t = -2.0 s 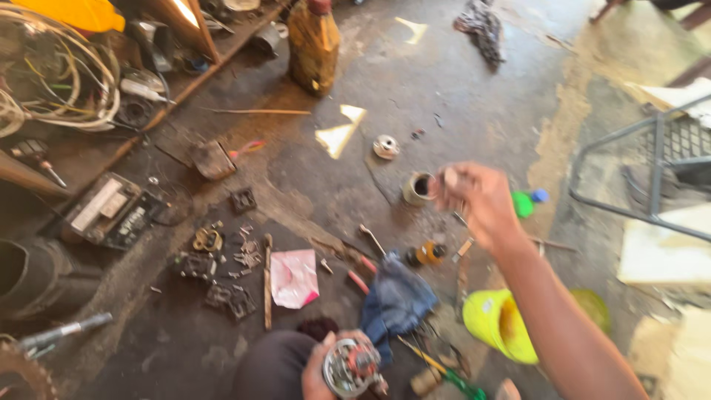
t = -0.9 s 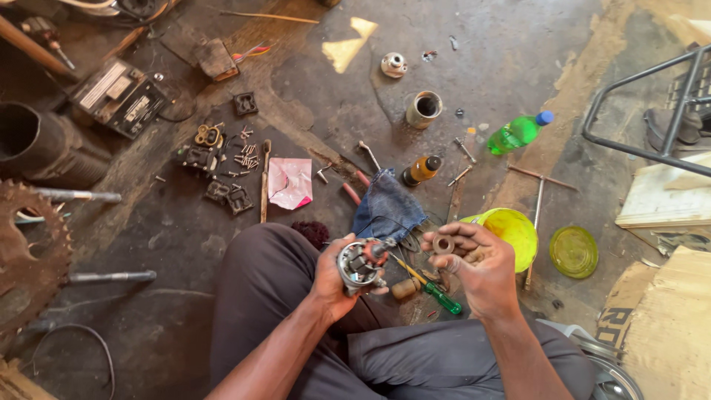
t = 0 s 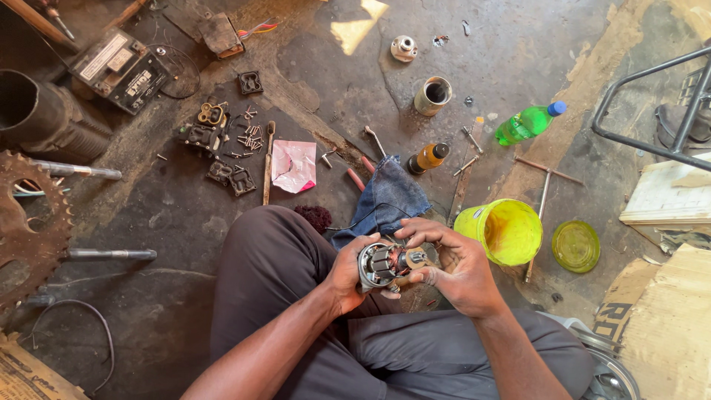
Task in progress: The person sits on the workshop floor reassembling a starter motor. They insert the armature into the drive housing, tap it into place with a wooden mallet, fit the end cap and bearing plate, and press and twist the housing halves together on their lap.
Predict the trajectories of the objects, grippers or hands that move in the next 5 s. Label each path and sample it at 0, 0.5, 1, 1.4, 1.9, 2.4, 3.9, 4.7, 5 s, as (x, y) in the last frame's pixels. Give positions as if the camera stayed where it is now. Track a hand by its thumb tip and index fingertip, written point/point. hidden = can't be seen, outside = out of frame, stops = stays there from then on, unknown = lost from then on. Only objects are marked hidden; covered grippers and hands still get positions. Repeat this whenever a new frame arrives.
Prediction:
starter motor armature with end cap: (383, 264) (386, 265) (386, 264) (381, 265) (387, 262) (385, 265) (349, 255) (350, 254) (342, 251)
cylindrical metal motor housing: (432, 96) (432, 96) (432, 96) (432, 96) (432, 96) (432, 96) (432, 96) (437, 75) (474, 210)
thin grey metal washer: hidden hidden (437, 253) (496, 228) (433, 254) hidden hidden hidden hidden
left hand: (377, 229)/(402, 243) (379, 229)/(404, 242) (381, 231)/(407, 247) (376, 231)/(398, 248) (381, 230)/(407, 244) (380, 233)/(401, 249) (334, 222)/(367, 233) (328, 226)/(360, 228) (324, 221)/(359, 227)
right hand: (412, 281)/(412, 248) (416, 281)/(413, 228) (443, 264)/(451, 218) (518, 239)/(496, 210) (433, 271)/(435, 246) (413, 286)/(416, 239) (486, 207)/(505, 166) (447, 101)/(453, 58) (499, 245)/(503, 186)

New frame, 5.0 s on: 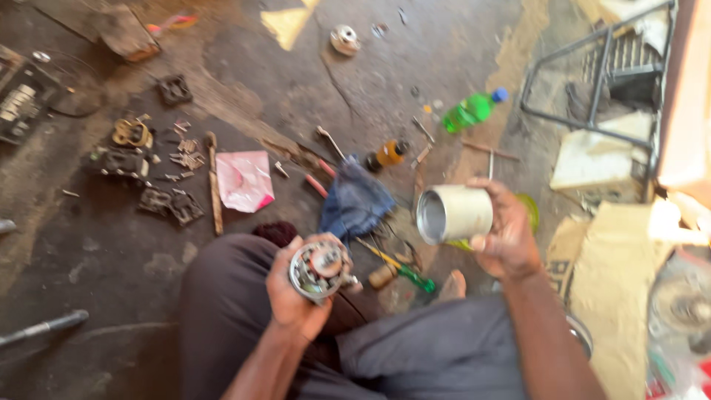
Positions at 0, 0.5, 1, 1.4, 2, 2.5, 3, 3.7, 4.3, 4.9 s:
starter motor armature with end cap: (319, 268) (328, 261) (325, 263) (323, 267) (325, 272) (328, 271) (328, 272) (331, 273) (328, 274) (377, 269)
cylindrical metal motor housing: (454, 214) (432, 252) (432, 262) (435, 267) (429, 270) (444, 274) (436, 270) (451, 273) (466, 273) (472, 260)
left hand: (294, 239)/(333, 240) (305, 236)/(342, 241) (302, 237)/(340, 243) (300, 240)/(339, 246) (303, 243)/(341, 249) (307, 243)/(345, 247) (307, 244)/(345, 248) (308, 244)/(345, 248) (307, 246)/(344, 251) (343, 241)/(382, 256)
right hand: (478, 243)/(471, 182) (473, 246)/(433, 244) (469, 257)/(430, 244) (472, 258)/(428, 237) (458, 274)/(439, 233) (474, 259)/(438, 238) (456, 262)/(441, 241) (479, 262)/(435, 248) (502, 259)/(448, 247) (512, 260)/(478, 230)

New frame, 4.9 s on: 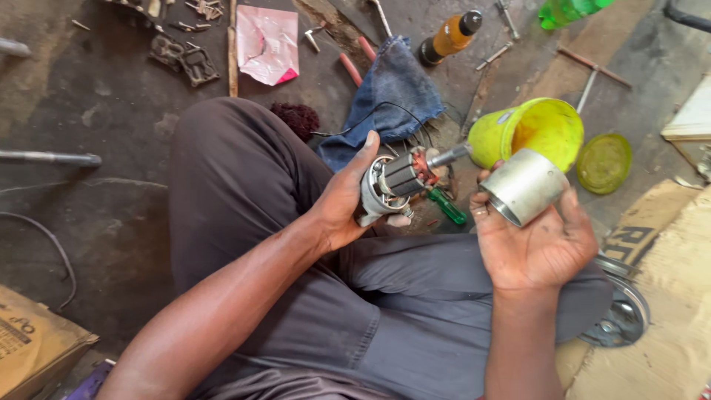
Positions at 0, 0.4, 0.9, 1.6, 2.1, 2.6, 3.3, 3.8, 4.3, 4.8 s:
starter motor armature with end cap: (402, 178) (437, 224) (435, 240) (436, 246) (436, 249) (436, 247) (436, 254) (438, 269) (446, 273) (449, 274)
cylindrical metal motor housing: (522, 188) (572, 190) (537, 193) (538, 195) (541, 196) (539, 195) (544, 198) (553, 199) (555, 218) (567, 215)
left hand: (368, 136)/(412, 166) (398, 170)/(432, 204) (391, 201)/(424, 194) (436, 246)/(419, 204) (413, 271)/(422, 184) (409, 255)/(435, 206) (416, 278)/(433, 212) (415, 302)/(437, 226) (424, 310)/(450, 197) (424, 318)/(456, 248)
right hand: (578, 193)/(542, 153) (616, 201)/(580, 166) (561, 198)/(548, 161) (564, 207)/(546, 172) (568, 206)/(550, 167) (563, 208)/(548, 169) (570, 214)/(557, 168) (580, 210)/(572, 164) (566, 230)/(579, 186) (598, 232)/(581, 185)

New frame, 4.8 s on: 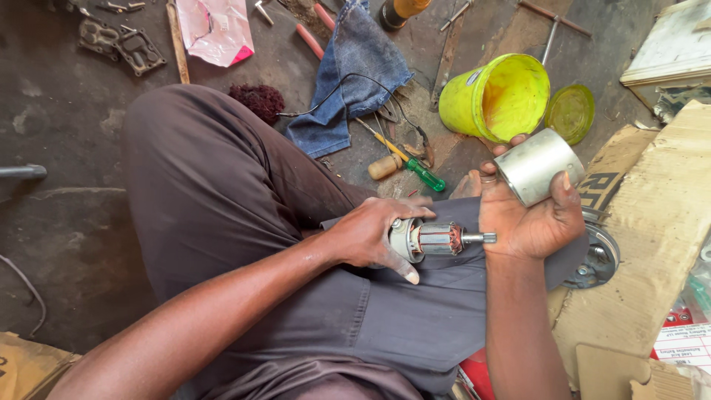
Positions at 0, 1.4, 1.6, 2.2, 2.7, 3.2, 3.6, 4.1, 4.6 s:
starter motor armature with end cap: (432, 239) (432, 239) (430, 237) (430, 241) (430, 243) (417, 246) (409, 247) (407, 244) (422, 241)
cylindrical metal motor housing: (539, 167) (526, 244) (500, 249) (487, 256) (485, 254) (462, 250) (456, 254) (444, 252) (455, 247)
left hand: (413, 284)/(436, 213) (414, 275)/(444, 227) (415, 275)/(445, 228) (412, 275)/(445, 227) (414, 276)/(446, 226) (415, 281)/(443, 237) (407, 278)/(428, 233) (413, 278)/(436, 207) (428, 273)/(445, 201)
right hand: (568, 179)/(550, 136) (513, 261)/(543, 213) (484, 270)/(511, 221) (470, 277)/(501, 229) (468, 273)/(500, 228) (443, 276)/(476, 227) (433, 280)/(470, 234) (432, 282)/(462, 232) (444, 271)/(475, 224)

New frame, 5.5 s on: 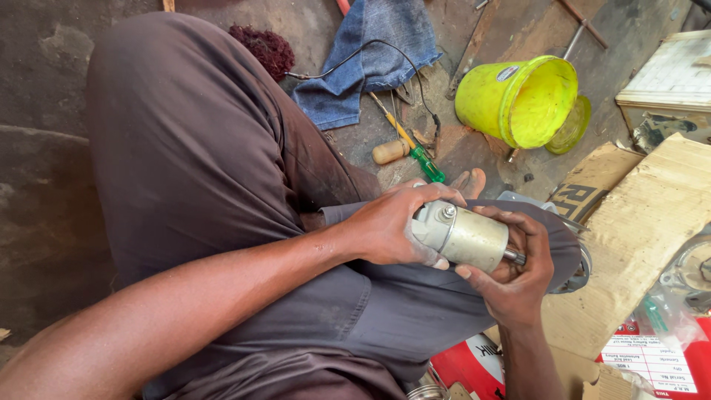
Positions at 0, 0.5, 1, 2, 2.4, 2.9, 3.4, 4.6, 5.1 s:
starter motor armature with end cap: (433, 224) (429, 226) (427, 227) (416, 214) (417, 217) (414, 210) (413, 213) (444, 220) (445, 223)
cylindrical metal motor housing: (475, 241) (469, 242) (464, 244) (443, 248) (437, 251) (442, 237) (448, 232) (440, 212) (439, 215)
left hand: (440, 269)/(460, 204) (437, 276)/(459, 198) (430, 270)/(458, 201) (434, 265)/(419, 197) (446, 275)/(426, 203) (434, 198)/(425, 178) (436, 172)/(434, 189) (438, 250)/(434, 169) (436, 252)/(437, 176)
right hand: (460, 267)/(505, 214) (451, 269)/(483, 214) (449, 270)/(480, 222) (425, 262)/(492, 252) (429, 262)/(465, 246) (429, 259)/(478, 218) (435, 259)/(474, 207) (431, 264)/(477, 192) (456, 266)/(471, 220)

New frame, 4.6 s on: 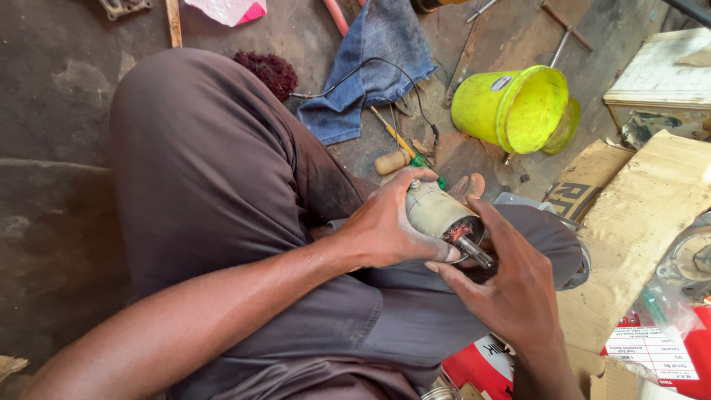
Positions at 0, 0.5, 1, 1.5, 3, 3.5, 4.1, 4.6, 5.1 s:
starter motor armature with end cap: (448, 226) (449, 230) (445, 229) (424, 182) (398, 137) (396, 136) (398, 144) stops
cylindrical metal motor housing: (443, 219) (442, 221) (440, 221) (419, 175) (391, 130) (390, 131) (392, 137) stops
wooden-handled screwdriver: (392, 162) (392, 162) (392, 162) hidden (465, 234) (500, 269) (472, 245) (475, 241) (486, 249)
left hand: (444, 256)/(435, 177) (442, 258)/(438, 184) (443, 254)/(432, 184) (422, 209)/(407, 126) (405, 165)/(364, 96) (404, 161)/(366, 100) (406, 168)/(370, 104) stops
right hand: (437, 269)/(478, 198) (462, 270)/(474, 225) (460, 259)/(484, 205) (498, 206)/(498, 206) (457, 192)/(464, 185) (491, 203)/(502, 201) (460, 198)/(470, 194) (462, 196)/(472, 195) (471, 197)/(480, 195)

